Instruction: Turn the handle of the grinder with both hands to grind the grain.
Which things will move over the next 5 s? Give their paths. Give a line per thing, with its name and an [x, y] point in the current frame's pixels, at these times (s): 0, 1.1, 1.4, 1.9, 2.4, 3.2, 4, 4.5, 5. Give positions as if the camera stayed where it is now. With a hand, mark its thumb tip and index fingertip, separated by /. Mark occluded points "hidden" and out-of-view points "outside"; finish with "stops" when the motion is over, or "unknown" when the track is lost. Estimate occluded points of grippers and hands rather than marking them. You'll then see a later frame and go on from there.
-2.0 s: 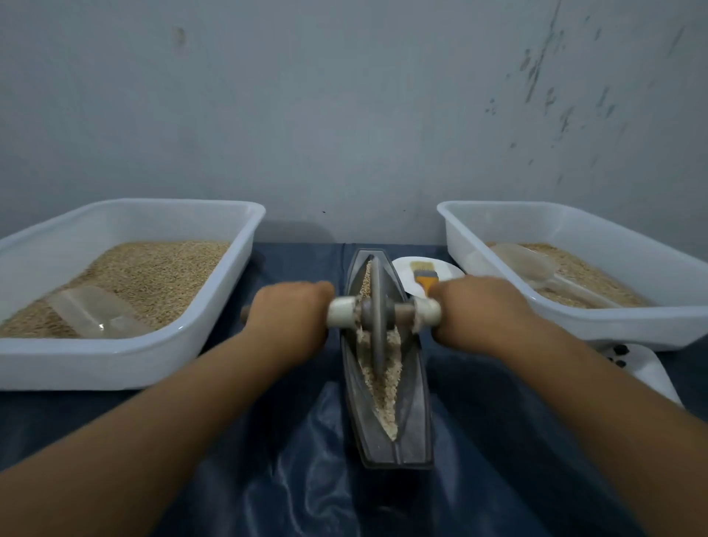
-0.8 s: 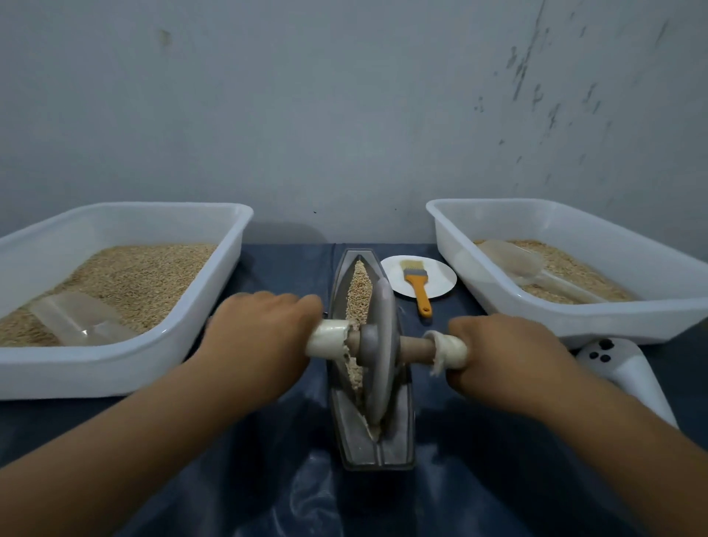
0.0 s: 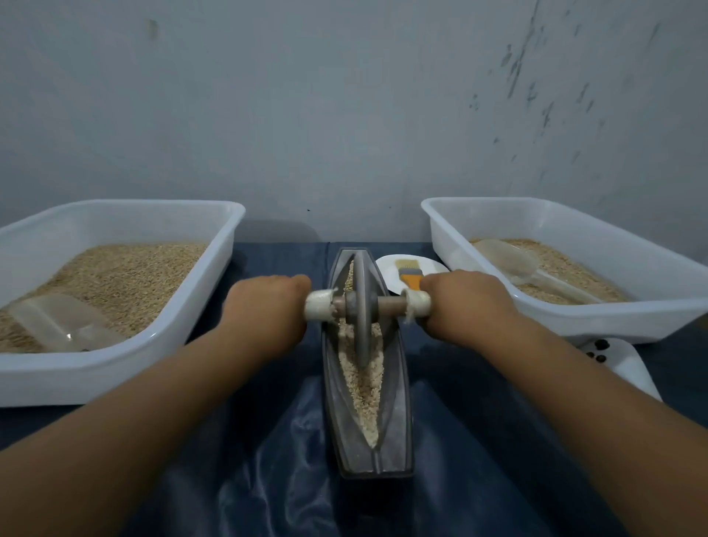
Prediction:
metal grinding wheel with axle handles: [362, 307] [366, 327] [369, 349] [357, 290] [371, 346] [366, 343] [359, 291] [371, 345] [360, 288]
left hand: [303, 311]/[300, 304] [291, 330]/[291, 323] [280, 357]/[278, 347] [300, 297]/[296, 287] [286, 348]/[285, 336] [285, 347]/[281, 340] [303, 299]/[300, 289] [286, 351]/[285, 339] [303, 296]/[301, 285]
right hand: [428, 311]/[435, 304] [435, 334]/[442, 326] [450, 353]/[458, 346] [420, 299]/[421, 283] [447, 359]/[453, 348] [438, 348]/[447, 340] [417, 299]/[416, 292] [439, 358]/[446, 348] [417, 295]/[418, 290]

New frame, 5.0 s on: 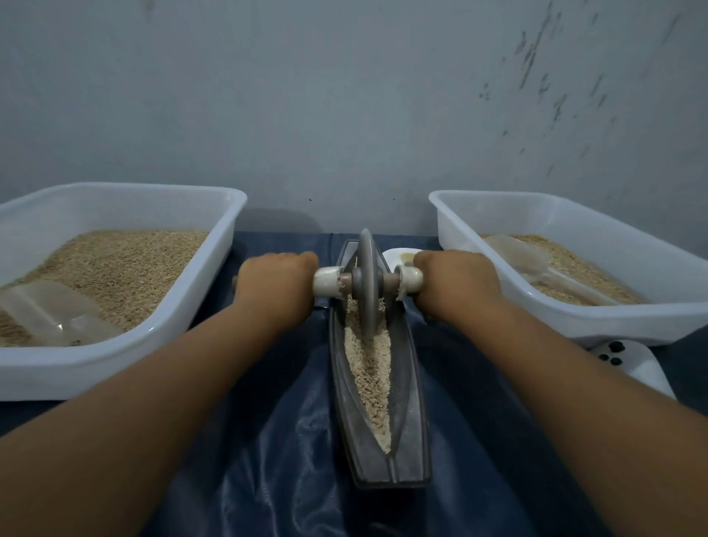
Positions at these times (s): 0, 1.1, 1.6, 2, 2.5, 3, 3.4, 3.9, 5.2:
metal grinding wheel with axle handles: [367, 282] [364, 286] [380, 343] [365, 273] [389, 359] [367, 273] [379, 332] [368, 292] [372, 312]
left hand: [307, 289]/[306, 277] [305, 294]/[303, 285] [291, 344]/[289, 333] [304, 277]/[304, 270] [288, 357]/[288, 347] [307, 277]/[308, 269] [300, 327]/[298, 321] [305, 296]/[303, 287] [304, 312]/[301, 305]
right hand: [426, 291]/[427, 285] [427, 295]/[430, 286] [450, 356]/[458, 346] [421, 274]/[426, 270] [464, 384]/[471, 367] [420, 279]/[427, 274] [448, 350]/[454, 341] [429, 299]/[427, 290] [436, 322]/[441, 316]

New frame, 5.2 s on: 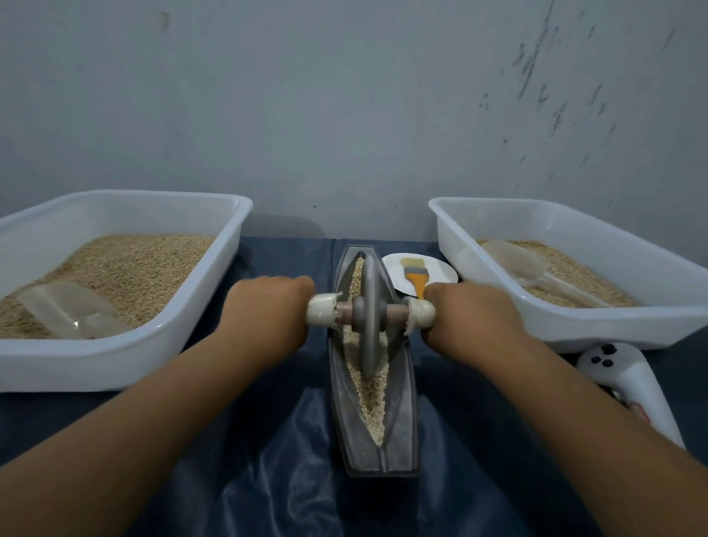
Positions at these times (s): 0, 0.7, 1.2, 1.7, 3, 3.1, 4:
metal grinding wheel with axle handles: [370, 313] [365, 304] [367, 287] [367, 345] [369, 287] [372, 278] [365, 303]
left hand: [305, 313]/[302, 306] [304, 306]/[301, 299] [309, 289]/[306, 280] [278, 366]/[275, 351] [306, 289]/[303, 282] [309, 274]/[308, 267] [300, 307]/[300, 300]
right hand: [432, 323]/[436, 318] [427, 308]/[426, 300] [423, 299]/[422, 289] [439, 359]/[450, 340] [417, 294]/[414, 283] [414, 288]/[416, 281] [427, 306]/[428, 301]

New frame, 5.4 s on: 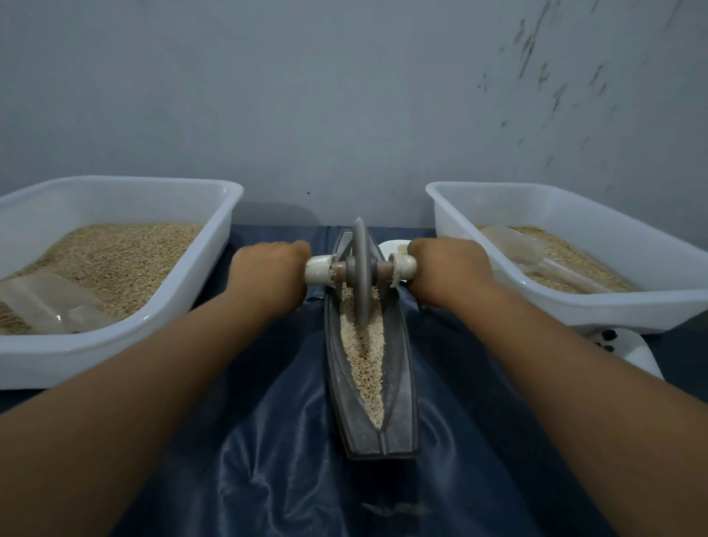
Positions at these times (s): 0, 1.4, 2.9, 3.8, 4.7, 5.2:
metal grinding wheel with axle handles: [362, 270] [368, 330] [360, 283] [372, 327] [377, 334] [358, 260]
left hand: [299, 276]/[296, 267] [279, 336]/[279, 326] [299, 288]/[294, 278] [274, 339]/[272, 327] [264, 355]/[263, 336] [295, 268]/[292, 261]
right hand: [419, 280]/[423, 273] [442, 345]/[451, 334] [425, 287]/[425, 279] [438, 336]/[450, 329] [451, 351]/[462, 337] [424, 265]/[423, 259]

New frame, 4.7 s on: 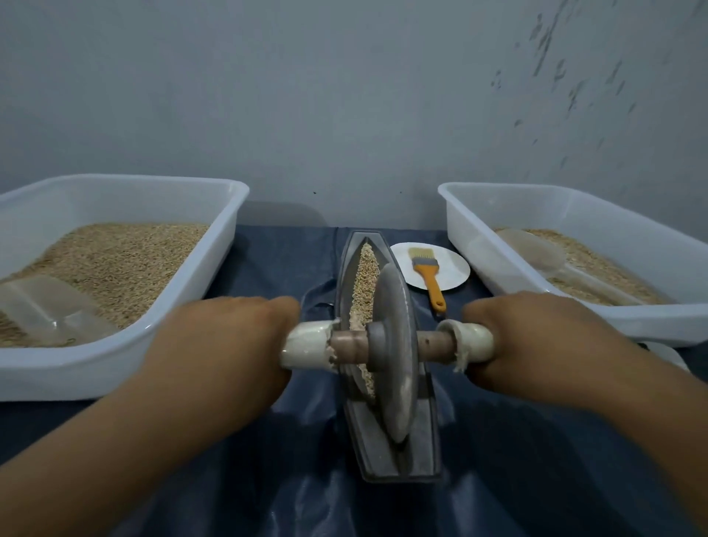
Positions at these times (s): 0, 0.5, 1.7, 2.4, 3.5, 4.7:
metal grinding wheel with axle handles: [393, 347] [370, 265] [375, 297] [371, 261] [372, 264] [372, 281]
left hand: [270, 368]/[270, 348] [303, 273]/[300, 265] [296, 301]/[292, 294] [292, 265]/[297, 257] [291, 264]/[296, 257] [301, 289]/[300, 279]
right hand: [473, 366]/[485, 352] [438, 271]/[438, 264] [444, 304]/[453, 295] [443, 272]/[442, 266] [445, 276]/[440, 270] [438, 290]/[437, 281]

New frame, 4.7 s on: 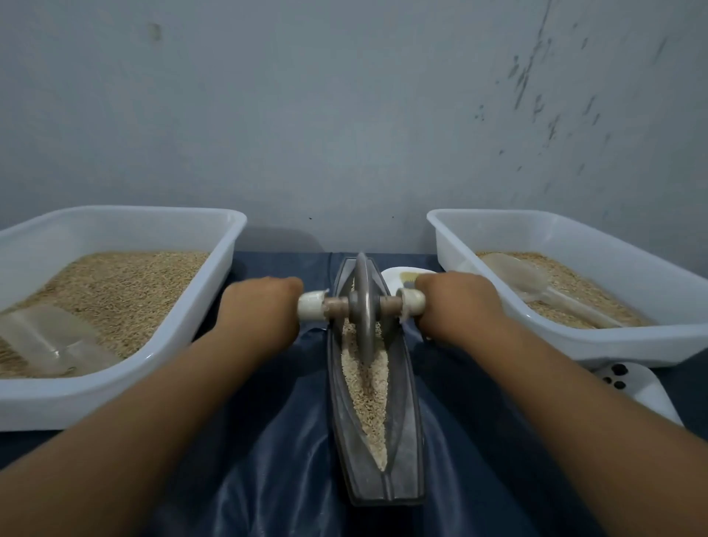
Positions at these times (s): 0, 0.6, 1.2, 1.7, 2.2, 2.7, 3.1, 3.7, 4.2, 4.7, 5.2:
metal grinding wheel with axle handles: [364, 307] [371, 328] [369, 349] [362, 306] [363, 336] [364, 316] [362, 327] [358, 296] [372, 360] [363, 303] [370, 349]
left hand: [295, 315]/[295, 306] [291, 329]/[291, 320] [279, 356]/[274, 347] [296, 308]/[296, 301] [286, 341]/[282, 333] [295, 317]/[291, 311] [288, 333]/[285, 328] [297, 308]/[296, 298] [268, 382]/[273, 367] [304, 305]/[298, 295] [277, 358]/[277, 350]
right hand: [427, 314]/[426, 306] [434, 336]/[436, 330] [444, 356]/[452, 348] [426, 314]/[427, 304] [435, 337]/[440, 330] [428, 322]/[425, 311] [429, 329]/[426, 318] [419, 303]/[422, 294] [440, 365]/[448, 353] [412, 310]/[413, 298] [433, 354]/[444, 344]

